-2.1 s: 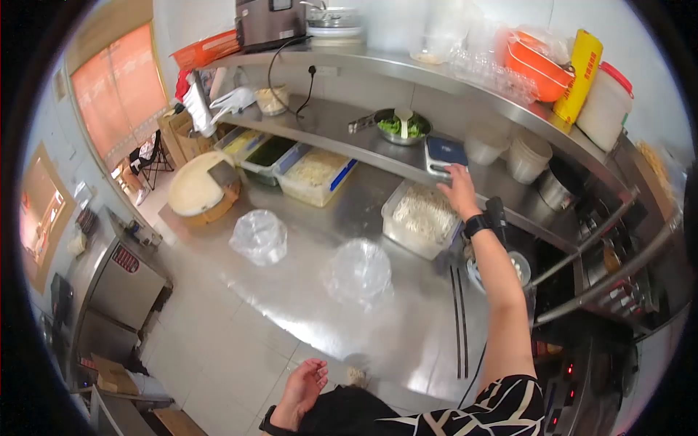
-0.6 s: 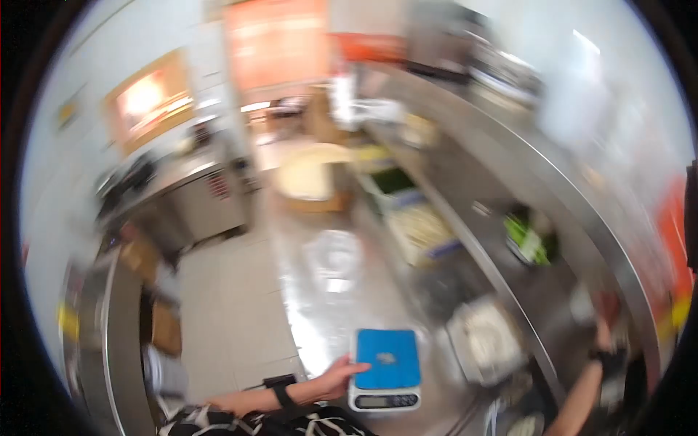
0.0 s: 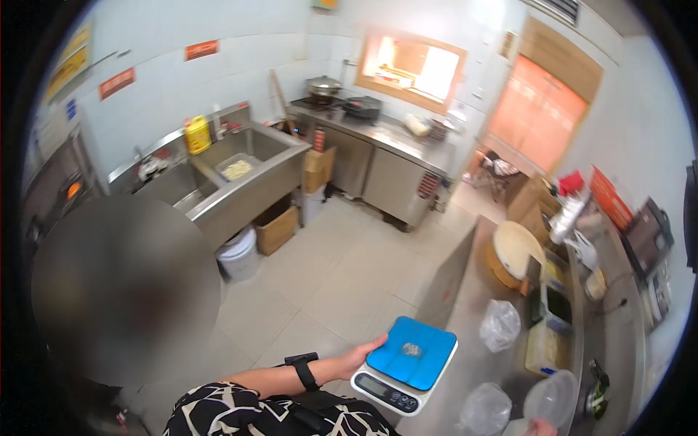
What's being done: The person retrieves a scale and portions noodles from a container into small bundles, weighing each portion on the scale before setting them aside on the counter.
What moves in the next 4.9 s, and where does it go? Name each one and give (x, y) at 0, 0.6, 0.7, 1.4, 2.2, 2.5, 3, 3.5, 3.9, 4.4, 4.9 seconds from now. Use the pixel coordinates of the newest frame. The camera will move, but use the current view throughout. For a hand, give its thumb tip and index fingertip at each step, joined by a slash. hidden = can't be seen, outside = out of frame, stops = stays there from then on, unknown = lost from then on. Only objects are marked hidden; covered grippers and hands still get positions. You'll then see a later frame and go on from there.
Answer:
blue and white digital scale: (407, 362) (106, 319) (99, 322) (73, 308) (74, 302) stops
clear plastic bowl: (551, 401) (137, 267) (125, 267) (71, 292) stops
large bunch of noodles: hidden hidden hidden hidden hidden hidden hidden (54, 291) (49, 284) (43, 278) (39, 269)
left hand: (386, 336)/(403, 349) (84, 332)/(100, 317) (79, 332)/(94, 321) (65, 309)/(67, 311) (67, 314)/(68, 310) (60, 314)/(62, 311) unknown
right hand: (532, 428)/(539, 420) (131, 283)/(132, 282) (120, 277)/(120, 277) (66, 295)/(63, 293) (77, 313)/(72, 304) (77, 315)/(73, 306) (48, 287)/(48, 286) (53, 299)/(56, 295) (48, 284)/(50, 283) (42, 279)/(43, 277) (39, 271)/(40, 271)

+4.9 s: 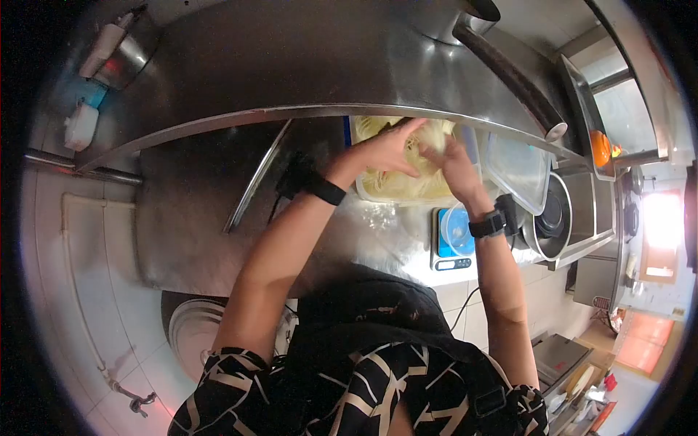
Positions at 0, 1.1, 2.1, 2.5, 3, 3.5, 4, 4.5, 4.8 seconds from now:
large bunch of noodles: (430, 140) (480, 176) (524, 204) (487, 187) (599, 207) (555, 228) (464, 223) (471, 225) (477, 236)
left hand: (408, 167)/(425, 121) (402, 162)/(409, 154) (473, 231)/(470, 227) (481, 196)/(474, 186) (407, 172)/(402, 159) (455, 240)/(466, 227) (454, 240)/(448, 210) (453, 239)/(459, 222) (442, 259)/(453, 242)
right hand: (423, 145)/(418, 140) (571, 174)/(552, 178) (587, 166)/(580, 178) (498, 192)/(504, 161) (640, 210)/(638, 184) (570, 221)/(566, 209) (451, 239)/(453, 223) (461, 258)/(466, 231) (501, 251)/(501, 241)

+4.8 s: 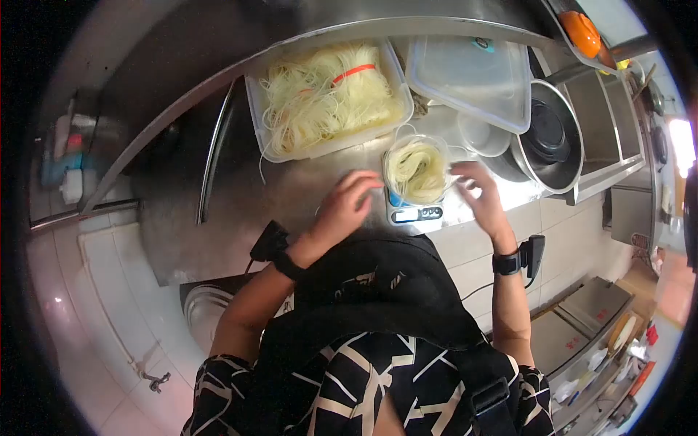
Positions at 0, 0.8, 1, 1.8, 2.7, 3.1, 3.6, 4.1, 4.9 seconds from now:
small bunch of noodles: hidden hidden hidden hidden (294, 105) (346, 91) (366, 80) (461, 152) (417, 155)
single noodle strand: hidden (346, 189) (354, 208) hidden hidden hidden hidden hidden hidden
left hand: (373, 208)/(381, 184) (335, 206)/(330, 200) (348, 223)/(346, 215) (278, 180)/(260, 164) (268, 117)/(235, 86) (315, 127)/(319, 134) (338, 103)/(363, 77) (358, 192)/(364, 178) (407, 178)/(411, 168)
right hand: (457, 187)/(454, 172) (420, 180)/(415, 170) (407, 212)/(404, 182) (421, 181)/(419, 165) (296, 102)/(298, 102) (405, 26)/(387, 33) (336, 115)/(337, 95) (469, 142)/(466, 145) (427, 188)/(418, 170)

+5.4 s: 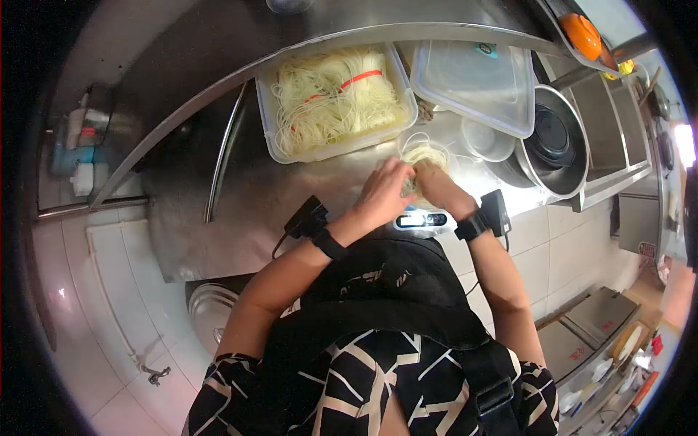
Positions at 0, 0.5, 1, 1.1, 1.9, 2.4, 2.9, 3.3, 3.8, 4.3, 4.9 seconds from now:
large bunch of noodles: (424, 167) (430, 181) (430, 181) (430, 181) (416, 172) (415, 179) stops
few noodle strands: hidden hidden hidden hidden hidden hidden (313, 123) (281, 105) (361, 84) (428, 55) (422, 159)
left hand: (412, 195)/(409, 175) (416, 165)/(414, 140) (434, 163)/(444, 149) (430, 184)/(439, 177) (409, 216)/(418, 203) (355, 225)/(358, 218) (275, 174)/(282, 168) (273, 127)/(252, 95) (296, 94)/(312, 102) (322, 116)/(309, 60) (408, 208)/(401, 191)
right hand: (418, 179)/(415, 171) (455, 178)/(444, 166) (470, 181)/(473, 171) (469, 175)/(470, 163) (438, 182)/(426, 172) (314, 120)/(310, 110) (310, 129)/(315, 122) (287, 105)/(293, 103) (424, 60)/(414, 60) (441, 67)/(418, 52) (423, 184)/(424, 180)

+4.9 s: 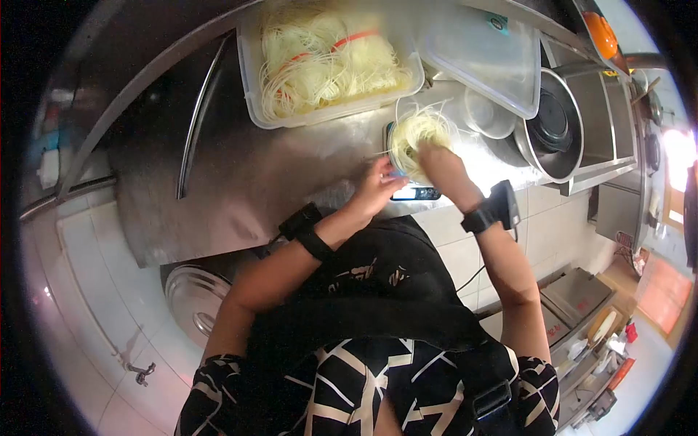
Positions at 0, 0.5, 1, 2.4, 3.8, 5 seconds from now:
clear plastic bowl: (422, 143) (422, 143) (422, 143) (422, 143) (420, 153) (229, 184)
clear plastic bowl: (489, 112) (489, 112) (489, 112) (489, 112) (489, 112) (483, 132)
large bunch of noodles: (418, 143) (433, 145) (431, 158) (427, 157) (422, 153) (229, 184)
few noodle strands: (423, 129) (442, 133) hidden hidden hidden hidden
left hand: (408, 181)/(397, 162) (414, 153)/(428, 133) (415, 161)/(421, 142) (403, 127)/(403, 113) (395, 147)/(387, 143) (217, 213)/(218, 214)
right hand: (423, 156)/(423, 151) (420, 167)/(416, 149) (429, 114)/(433, 106) (482, 168)/(476, 159) (475, 157)/(473, 148) (488, 167)/(491, 162)

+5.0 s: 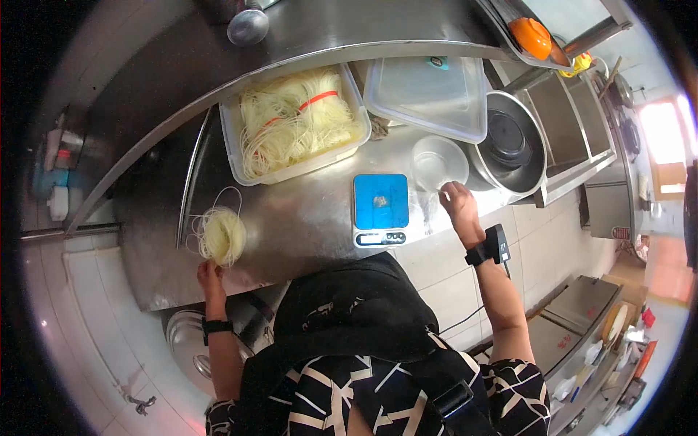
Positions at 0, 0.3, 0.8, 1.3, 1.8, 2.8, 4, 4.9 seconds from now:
clear plastic bowl: (440, 165) (449, 167) (373, 188) stops
large bunch of noodles: hidden hidden hidden hidden hidden (280, 117) (266, 111) (320, 111)
left hand: (212, 260)/(213, 261) (202, 284)/(195, 279) (304, 253)/(307, 245) (339, 237)/(342, 219) (314, 241)/(319, 233) (198, 220)/(204, 207) (276, 149)/(277, 127) (285, 153)/(291, 96)
right hand: (444, 196)/(446, 190) (466, 201)/(468, 195) (411, 236)/(409, 225) (407, 230)/(406, 215) (410, 238)/(407, 236) (277, 131)/(281, 114) (278, 104)/(271, 88) (359, 60)/(345, 68)

